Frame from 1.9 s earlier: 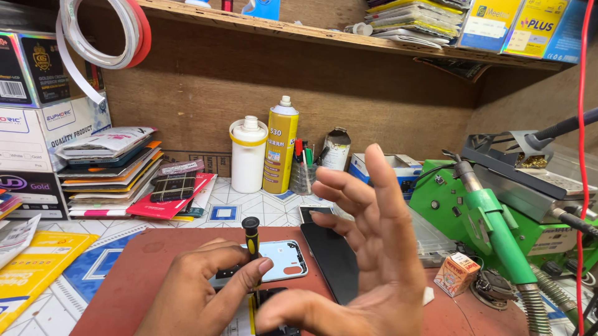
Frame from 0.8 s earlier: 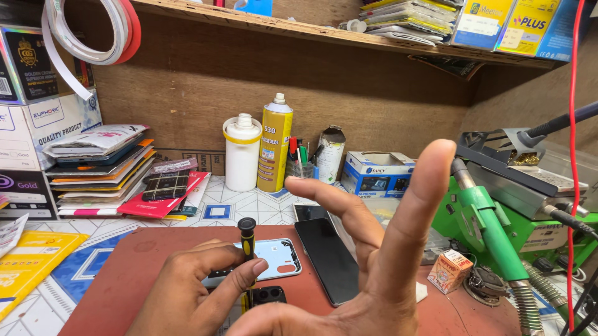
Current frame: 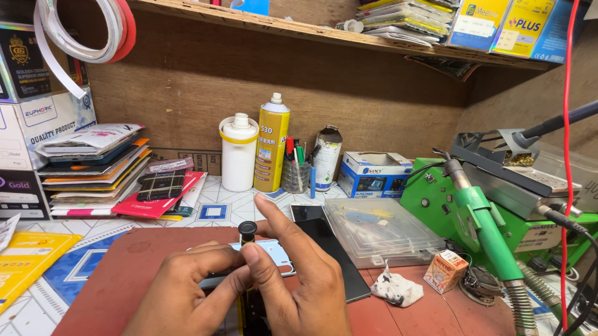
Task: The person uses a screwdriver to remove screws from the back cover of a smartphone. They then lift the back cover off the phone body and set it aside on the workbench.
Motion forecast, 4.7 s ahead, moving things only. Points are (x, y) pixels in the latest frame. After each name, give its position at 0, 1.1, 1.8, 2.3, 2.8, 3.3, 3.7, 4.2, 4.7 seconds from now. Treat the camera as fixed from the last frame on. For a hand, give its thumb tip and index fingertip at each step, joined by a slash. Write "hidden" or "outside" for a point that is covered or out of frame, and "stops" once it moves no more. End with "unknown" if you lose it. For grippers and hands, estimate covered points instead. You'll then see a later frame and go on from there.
left hand: (249, 272)/(254, 271) (256, 275)/(260, 268) (259, 275)/(261, 274) (261, 276)/(259, 276) (262, 276)/(257, 274) (255, 275)/(259, 269) stops
right hand: (248, 248)/(262, 200) (307, 259)/(252, 242) (348, 248)/(291, 232) (344, 252)/(298, 230) (349, 255)/(307, 228) (350, 251)/(314, 217) (345, 252)/(317, 218) (345, 246)/(321, 217) (348, 246)/(325, 210)

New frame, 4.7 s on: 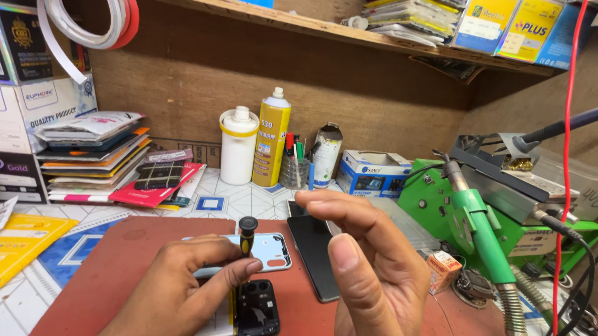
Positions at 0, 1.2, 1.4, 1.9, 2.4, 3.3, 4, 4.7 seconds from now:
left hand: (249, 269)/(256, 265) (250, 268)/(256, 263) (249, 268)/(255, 261) (248, 270)/(254, 264) (247, 270)/(256, 261) (249, 273)/(256, 266) (250, 282)/(240, 277) (254, 279)/(250, 270)
right hand: (341, 244)/(320, 206) (358, 237)/(346, 207) (359, 239)/(355, 204) (278, 232)/(280, 204) (252, 242)/(264, 207) (307, 224)/(311, 194) (300, 235)/(328, 204) (315, 232)/(352, 203)

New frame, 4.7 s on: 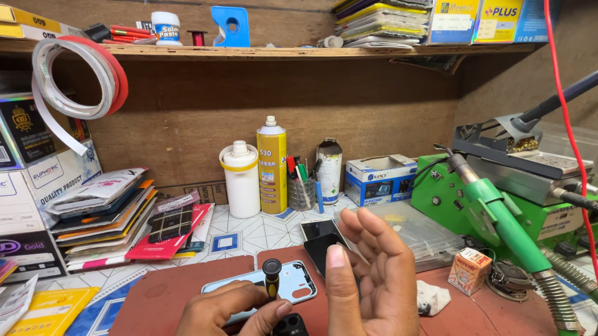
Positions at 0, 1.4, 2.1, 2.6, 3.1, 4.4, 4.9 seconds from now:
black and yellow precision screwdriver: (273, 293) (275, 293) (274, 291) (276, 290) (277, 290) (280, 294) (286, 288)
left hand: (285, 310)/(278, 301) (285, 308)/(278, 310) (285, 306)/(280, 306) (283, 304)/(285, 299) (284, 306)/(283, 303) (281, 313)/(287, 304) (246, 307)/(261, 292)
right hand: (336, 253)/(367, 216) (335, 250)/(366, 218) (347, 252)/(395, 216) (349, 250)/(396, 217) (348, 252)/(396, 218) (292, 277)/(292, 229) (264, 283)/(274, 241)

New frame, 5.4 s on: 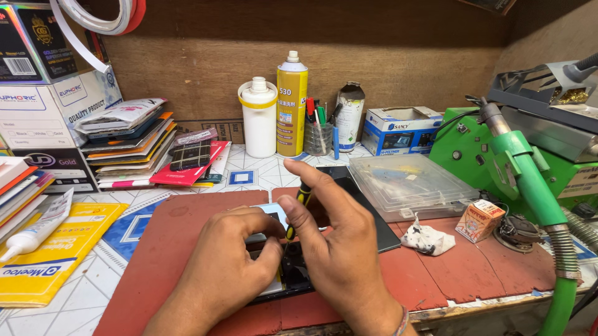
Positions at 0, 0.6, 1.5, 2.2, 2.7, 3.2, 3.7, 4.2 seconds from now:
black and yellow precision screwdriver: (298, 210) (298, 204) (299, 206) (299, 203) (299, 204) (298, 209) (292, 209) (274, 212)
left hand: (276, 242)/(278, 236) (277, 243)/(278, 234) (277, 247)/(280, 237) (275, 247)/(278, 237) (272, 254)/(275, 243) (274, 247)/(277, 239) (270, 245)/(278, 236) (267, 253)/(267, 241)
right hand: (282, 201)/(290, 162) (288, 202)/(298, 154) (289, 202)/(299, 156) (288, 202)/(296, 158) (289, 204)/(296, 158) (282, 209)/(291, 161) (291, 208)/(289, 162) (259, 213)/(257, 172)

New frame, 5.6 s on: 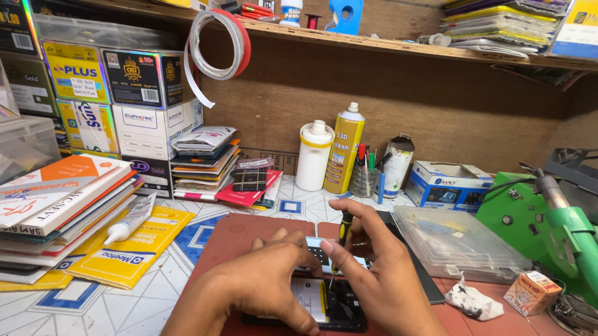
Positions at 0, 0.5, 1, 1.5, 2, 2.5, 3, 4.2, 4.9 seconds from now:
black and yellow precision screwdriver: (340, 244) (344, 245) (349, 245) (352, 251) (345, 250) (347, 249) (345, 243) (364, 255) (373, 256)
left hand: outside/(313, 278) (317, 326)/(319, 282) (321, 306)/(325, 296) (325, 311)/(318, 295) (327, 306)/(322, 292) (317, 296)/(324, 290) (310, 296)/(319, 283) (325, 324)/(326, 302) (330, 319)/(333, 304)
right hand: (331, 249)/(336, 208) (337, 253)/(334, 205) (343, 250)/(342, 199) (341, 257)/(345, 214) (340, 253)/(338, 207) (342, 254)/(342, 206) (340, 252)/(339, 201) (353, 266)/(359, 209) (360, 269)/(366, 219)

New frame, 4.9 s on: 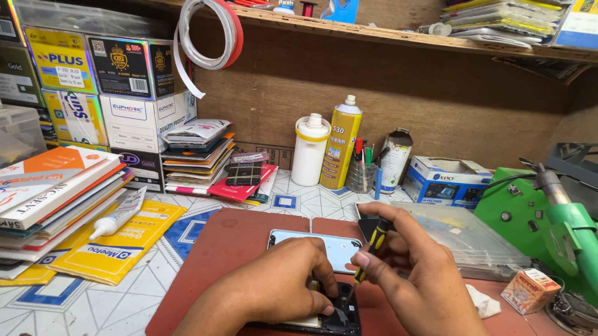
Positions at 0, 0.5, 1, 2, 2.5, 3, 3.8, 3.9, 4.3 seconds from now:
black and yellow precision screwdriver: (371, 250) (361, 258) (353, 250) (352, 244) (361, 246) (349, 246) (348, 245) (349, 241) (354, 233)
left hand: (326, 314)/(329, 298) (332, 318)/(331, 299) (338, 327)/(337, 301) (345, 311)/(335, 296) (348, 316)/(338, 304) (342, 304)/(335, 287) (345, 289)/(328, 284) (351, 292)/(329, 284) (345, 292)/(342, 286)
right hand: (357, 263)/(364, 212) (356, 272)/(348, 220) (343, 262)/(337, 215) (339, 253)/(336, 212) (344, 246)/(346, 209) (335, 241)/(331, 200) (337, 227)/(339, 200) (335, 230)/(342, 205) (342, 232)/(347, 204)

